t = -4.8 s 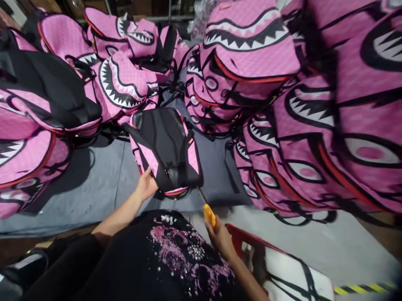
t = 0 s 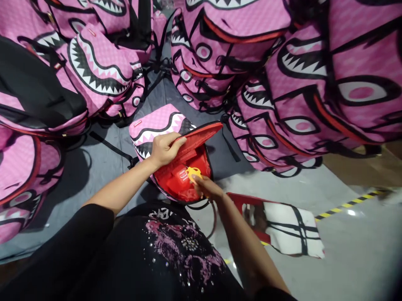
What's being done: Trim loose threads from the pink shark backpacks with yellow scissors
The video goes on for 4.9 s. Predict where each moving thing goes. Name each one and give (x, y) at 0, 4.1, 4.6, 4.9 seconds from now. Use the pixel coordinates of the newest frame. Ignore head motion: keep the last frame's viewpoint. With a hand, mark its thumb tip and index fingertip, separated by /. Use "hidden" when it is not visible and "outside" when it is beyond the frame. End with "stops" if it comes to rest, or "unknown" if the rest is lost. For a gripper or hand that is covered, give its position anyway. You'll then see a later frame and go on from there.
pink shark backpack: (173, 155) hidden (286, 8) (286, 8)
pink shark backpack: (100, 67) (93, 53) (60, 70) (145, 151)
left hand: (183, 139)/(179, 145) (112, 96)/(105, 92) (44, 67)/(67, 86) (123, 127)/(127, 134)

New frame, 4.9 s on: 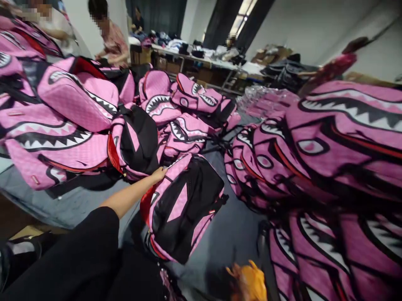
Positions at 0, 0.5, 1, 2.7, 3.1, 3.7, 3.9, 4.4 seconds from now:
yellow-handled tool: hidden (231, 248) (220, 234) outside outside (213, 299) (213, 296) (220, 300)
pink shark backpack: (182, 207) (202, 226) (199, 226) (207, 230) (207, 232) (205, 224) stops
left hand: (171, 167)/(168, 173) (182, 234)/(185, 207) (164, 209)/(168, 211) (220, 285)/(218, 265) (172, 234)/(170, 230) (173, 223)/(176, 228) (173, 221)/(179, 226) (174, 218)/(188, 231)

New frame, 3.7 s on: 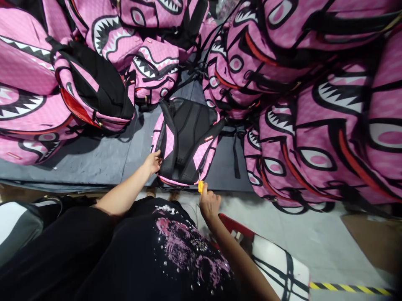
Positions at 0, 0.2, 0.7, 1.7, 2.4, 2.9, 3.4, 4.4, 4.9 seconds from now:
yellow-handled tool: (201, 186) (201, 185) (205, 185) (183, 209) (187, 202) (202, 202) (216, 208) (220, 182) (222, 170)
pink shark backpack: (186, 142) (186, 140) (187, 140) (183, 139) (186, 137) (198, 135) (195, 143) (218, 158) (194, 150)
left hand: (160, 151)/(164, 154) (159, 149)/(165, 152) (159, 147)/(173, 152) (161, 144)/(176, 152) (185, 174)/(196, 160) (200, 173)/(199, 155) (182, 176)/(190, 161) (225, 176)/(215, 170) (204, 148)/(197, 148)
right hand: (204, 194)/(206, 184) (204, 192)/(206, 183) (205, 191)/(209, 185) (182, 219)/(186, 217) (186, 207)/(188, 203) (201, 205)/(202, 196) (216, 213)/(208, 217) unknown

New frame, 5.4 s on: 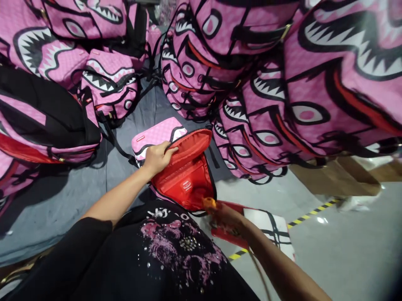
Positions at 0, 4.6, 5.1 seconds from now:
pink shark backpack: (175, 163) (199, 138) (199, 138)
pink shark backpack: (47, 121) (8, 126) outside
left hand: (174, 148)/(170, 151) (45, 146)/(30, 159) (45, 140)/(24, 142)

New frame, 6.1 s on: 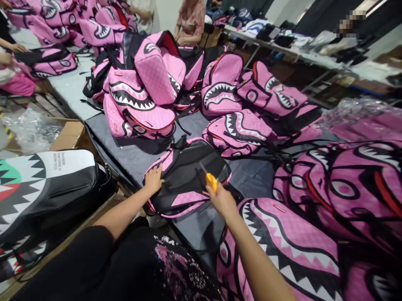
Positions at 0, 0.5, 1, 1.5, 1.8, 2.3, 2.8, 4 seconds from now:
yellow-handled tool: (211, 181) (190, 178) (221, 179) (235, 231) (248, 205) (193, 239) (188, 225) (187, 231)
pink shark backpack: (187, 178) (189, 177) (190, 174) (193, 174) (193, 174) (193, 174) hidden (193, 172)
left hand: (166, 181)/(163, 165) (158, 171)/(161, 176) (179, 198)/(179, 180) (179, 185)/(181, 188) (189, 204)/(194, 194) (182, 192)/(183, 189) unknown
right hand: (211, 185)/(216, 185) (193, 175)/(194, 173) (217, 188)/(220, 189) (236, 231)/(235, 232) (241, 216)/(246, 213) (197, 249)/(199, 244) (187, 233)/(194, 224) (185, 229)/(182, 233)

